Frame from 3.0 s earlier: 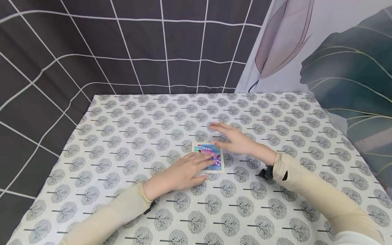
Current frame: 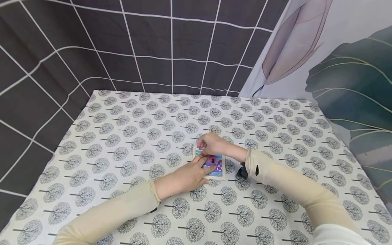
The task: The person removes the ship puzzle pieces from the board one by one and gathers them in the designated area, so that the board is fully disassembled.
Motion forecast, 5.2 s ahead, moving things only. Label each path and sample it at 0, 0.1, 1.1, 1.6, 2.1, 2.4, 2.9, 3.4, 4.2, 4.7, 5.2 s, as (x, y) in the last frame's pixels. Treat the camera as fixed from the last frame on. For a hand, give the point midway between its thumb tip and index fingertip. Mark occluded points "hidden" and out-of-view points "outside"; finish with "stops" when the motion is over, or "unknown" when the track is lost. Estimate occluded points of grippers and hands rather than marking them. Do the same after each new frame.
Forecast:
teal striped corner puzzle piece: (199, 152) (199, 151) (199, 152) (199, 153) (199, 153) (199, 153) (200, 153) (203, 156) (224, 156) (233, 155) (233, 155)
left hand: (216, 175) (216, 175) (215, 176) (215, 176) (211, 175) (205, 178) stops
right hand: (201, 153) (202, 154) (202, 153) (202, 154) (202, 153) (202, 152) (201, 153) (206, 156) (229, 155) (236, 156) (236, 155)

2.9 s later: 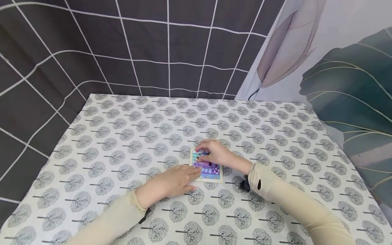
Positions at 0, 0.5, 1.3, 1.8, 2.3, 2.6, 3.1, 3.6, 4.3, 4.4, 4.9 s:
teal striped corner puzzle piece: (197, 156) (200, 158) (222, 158) (231, 157) stops
right hand: (198, 156) (203, 158) (225, 158) (233, 158) (233, 157) (232, 158) (232, 157) (228, 153) (210, 153) (209, 154) (203, 156)

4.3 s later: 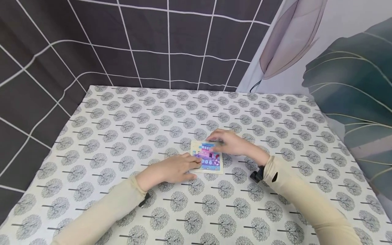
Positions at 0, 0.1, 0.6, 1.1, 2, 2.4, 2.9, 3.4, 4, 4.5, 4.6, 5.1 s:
blue puzzle piece with ship windows: (206, 147) (206, 147) (206, 145) (206, 145) (206, 146) (207, 146) (206, 146) (206, 146) (216, 147) (226, 147) (229, 146) (237, 147)
left hand: (202, 171) (202, 171) (202, 171) (216, 168) (217, 171) (211, 173) (208, 173) stops
right hand: (211, 146) (209, 146) (203, 149) (204, 149) (206, 149) (208, 147) (208, 148) (209, 147) (220, 149) (230, 149) (232, 149) (241, 150)

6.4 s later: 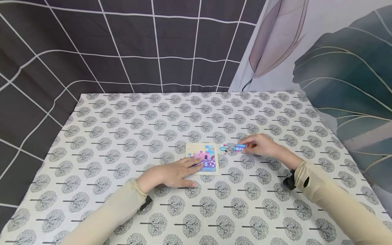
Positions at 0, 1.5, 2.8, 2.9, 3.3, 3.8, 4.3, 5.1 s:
right hand: (243, 149) (240, 146) (213, 147) (212, 147) (209, 151) stops

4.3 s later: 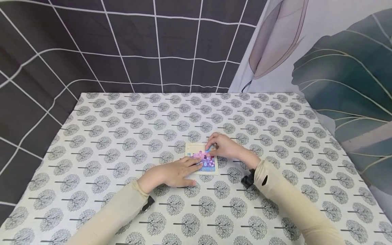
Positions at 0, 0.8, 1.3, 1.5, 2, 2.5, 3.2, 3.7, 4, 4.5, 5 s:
sky-blue corner puzzle piece: (210, 149) (210, 151) (211, 149) (213, 150) (220, 149) (230, 147) (245, 145) (252, 147) stops
right hand: (209, 153) (210, 154) (212, 151) (214, 152) (223, 151) (232, 149) (247, 146) (253, 149) (256, 149) stops

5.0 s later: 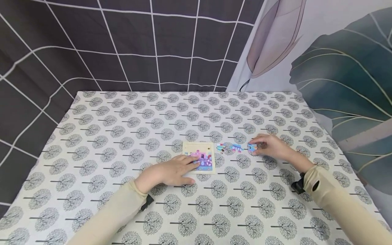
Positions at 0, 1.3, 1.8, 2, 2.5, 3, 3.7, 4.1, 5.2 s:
right hand: (254, 150) (256, 149) (238, 149) (227, 149) (209, 151) (199, 152) (190, 156) stops

